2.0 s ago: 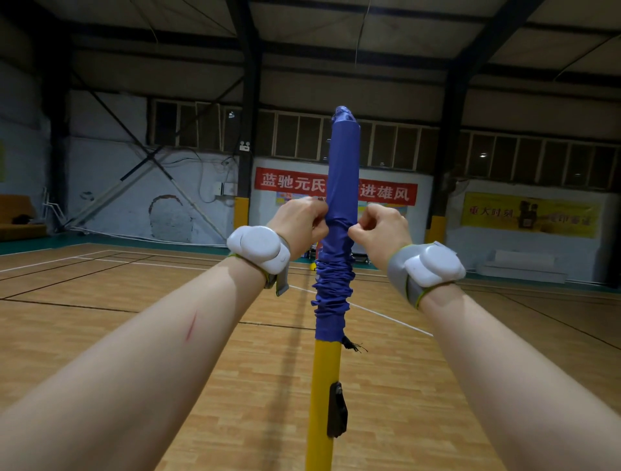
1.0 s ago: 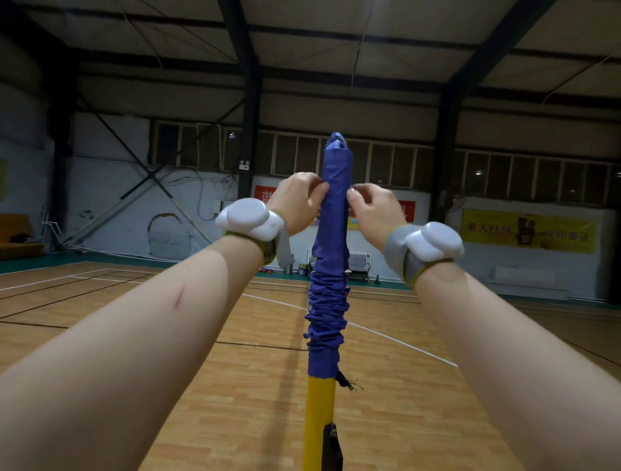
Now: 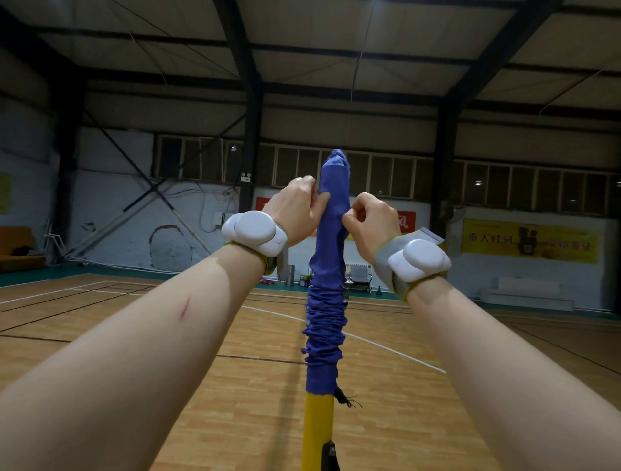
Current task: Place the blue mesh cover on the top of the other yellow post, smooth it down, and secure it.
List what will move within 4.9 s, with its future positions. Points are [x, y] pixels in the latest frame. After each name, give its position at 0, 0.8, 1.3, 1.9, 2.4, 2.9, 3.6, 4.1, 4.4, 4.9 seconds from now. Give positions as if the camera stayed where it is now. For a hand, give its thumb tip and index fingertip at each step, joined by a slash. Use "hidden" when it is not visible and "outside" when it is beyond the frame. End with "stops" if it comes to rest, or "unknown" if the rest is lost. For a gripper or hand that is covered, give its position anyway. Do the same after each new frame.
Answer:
left hand: [330, 196]/[317, 200] [326, 227]/[322, 231] [322, 246]/[318, 252] [326, 246]/[321, 250] [329, 252]/[320, 257] [311, 280]/[311, 282] [306, 321]/[304, 324] [302, 346]/[306, 337] [297, 407]/[292, 417] [299, 433]/[287, 441]
right hand: [351, 209]/[351, 215] [345, 232]/[340, 233] [339, 240]/[336, 243] [340, 218]/[342, 225] [339, 238]/[330, 249] [343, 288]/[341, 285] [342, 325]/[341, 326] [342, 352]/[341, 339] [337, 410]/[337, 413] [339, 430]/[339, 438]

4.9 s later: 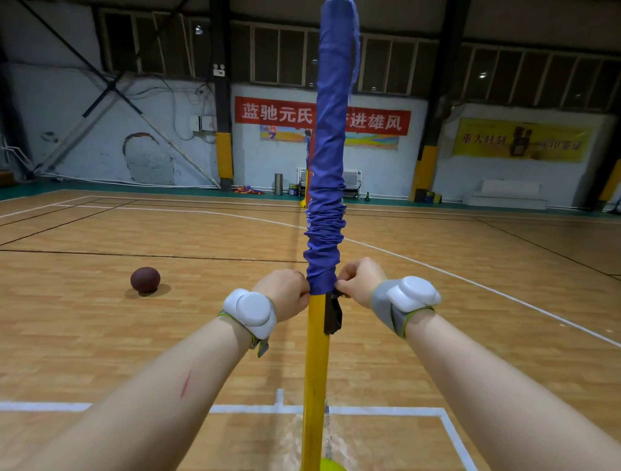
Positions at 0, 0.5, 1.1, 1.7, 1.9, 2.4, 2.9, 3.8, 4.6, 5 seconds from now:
blue fabric net sleeve: [330, 148] [330, 148] [328, 150] [329, 150] [330, 148] [327, 149] [329, 146] [328, 149] [328, 160] [325, 167]
left hand: [304, 290]/[294, 297] [307, 252]/[306, 252] [301, 273]/[300, 277] [304, 278]/[296, 286] [301, 260]/[299, 268] [302, 259]/[297, 271] [307, 241]/[306, 242] [308, 245]/[304, 250] [307, 274]/[308, 261] [306, 293]/[298, 295]
right hand: [339, 285]/[340, 289] [340, 254]/[339, 253] [343, 259]/[341, 257] [346, 276]/[341, 283] [349, 264]/[342, 264] [343, 267]/[339, 272] [343, 240]/[340, 240] [344, 242]/[337, 244] [340, 285]/[340, 291] [339, 293]/[343, 296]

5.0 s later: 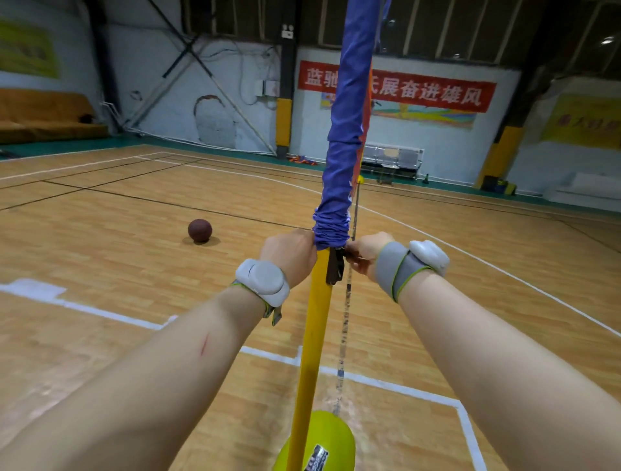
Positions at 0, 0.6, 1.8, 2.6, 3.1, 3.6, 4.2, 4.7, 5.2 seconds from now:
blue fabric net sleeve: [346, 117] [348, 116] [345, 113] [348, 114] [346, 123] [344, 135] [345, 131] [351, 135] [352, 132]
left hand: [311, 241]/[305, 243] [324, 245]/[314, 242] [325, 219]/[318, 219] [305, 276]/[310, 261] [309, 269]/[316, 261] [314, 297]/[320, 286] [306, 249]/[309, 260] [311, 251]/[309, 262] [309, 247]/[307, 257]
right hand: [346, 249]/[347, 250] [343, 240]/[341, 242] [339, 238]/[344, 247] [344, 234]/[351, 243] [341, 251]/[350, 255] [341, 274]/[353, 277] [345, 253]/[346, 254] [344, 257]/[342, 259] [345, 259]/[340, 253]

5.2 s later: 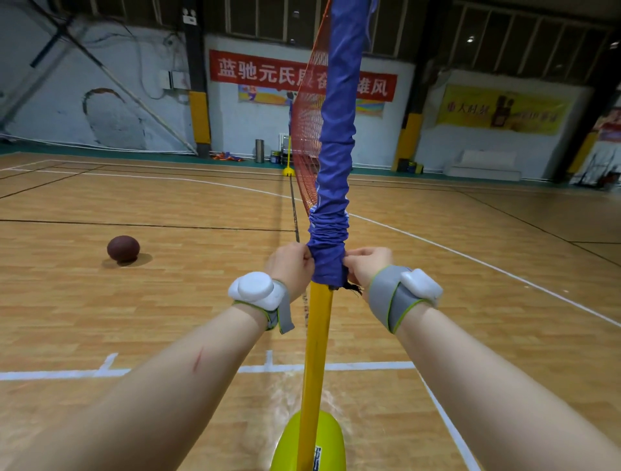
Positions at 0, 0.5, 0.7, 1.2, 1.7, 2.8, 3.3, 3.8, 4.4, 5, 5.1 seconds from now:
blue fabric net sleeve: [338, 132] [337, 134] [337, 135] [334, 142] [334, 142] [333, 153] [331, 162] stops
left hand: [306, 257]/[307, 267] [307, 263]/[302, 271] [308, 265]/[303, 272] [305, 271]/[303, 275] [306, 256]/[307, 261] [305, 279]/[304, 282] [307, 272]/[308, 268] [307, 268]/[302, 279] [313, 258]/[308, 261] [307, 278]/[307, 283] [306, 281]/[306, 285]
right hand: [345, 262]/[339, 257] [353, 262]/[360, 263] [351, 261]/[360, 262] [350, 278]/[351, 280] [350, 243]/[344, 250] [356, 266]/[355, 272] [347, 290]/[348, 296] [351, 276]/[352, 289] [350, 263]/[344, 269] [357, 279]/[357, 289] [356, 283]/[358, 293]

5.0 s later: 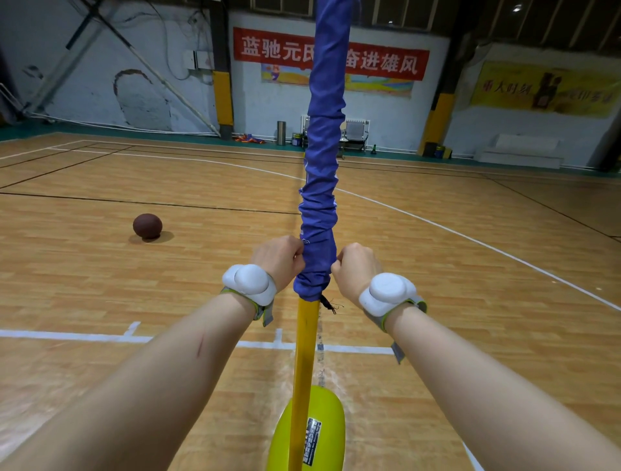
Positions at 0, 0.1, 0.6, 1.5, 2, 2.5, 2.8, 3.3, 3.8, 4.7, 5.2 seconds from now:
blue fabric net sleeve: [324, 135] [323, 136] [323, 135] [324, 136] [323, 136] [325, 133] [323, 137] [319, 157] [317, 166] [319, 180] [319, 191]
left hand: [296, 257]/[294, 262] [295, 260]/[294, 264] [297, 243]/[298, 237] [293, 257]/[291, 267] [295, 236]/[291, 247] [289, 262]/[286, 271] [285, 265]/[287, 272] [288, 291]/[288, 303] [288, 287]/[287, 299] [292, 302]/[295, 298] [288, 320]/[286, 331]
right hand: [345, 260]/[345, 269] [344, 264]/[345, 274] [340, 251]/[335, 258] [342, 271]/[344, 281] [341, 238]/[338, 247] [342, 245]/[341, 257] [349, 257]/[346, 273] [332, 290]/[327, 296] [330, 292]/[325, 303] [322, 304]/[323, 307] [325, 324]/[322, 333]

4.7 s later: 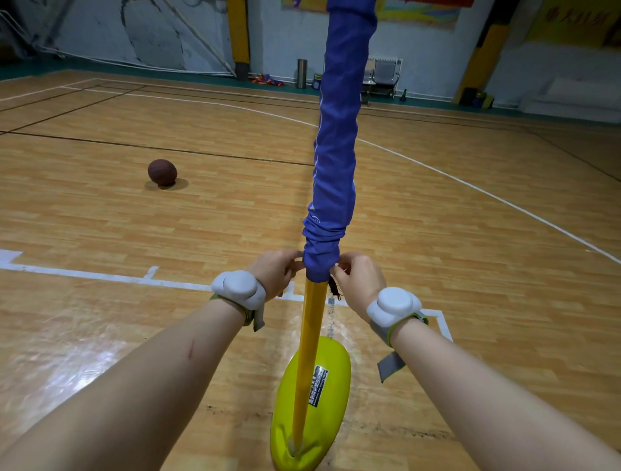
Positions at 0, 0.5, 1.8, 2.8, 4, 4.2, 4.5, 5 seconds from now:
blue fabric net sleeve: [340, 113] [339, 128] [339, 142] [334, 164] [334, 195] stops
left hand: [300, 260]/[304, 256] [296, 279]/[293, 290] [285, 286]/[288, 296] [300, 293]/[298, 301] [298, 317]/[297, 324] [296, 311]/[301, 316] [297, 304]/[302, 308] [298, 307]/[301, 309]
right hand: [334, 264]/[335, 268] [336, 285]/[333, 295] [340, 287]/[335, 282] [328, 298]/[324, 308] [325, 323]/[322, 327] [329, 316]/[321, 316] [327, 309]/[318, 317] [326, 309]/[319, 318]

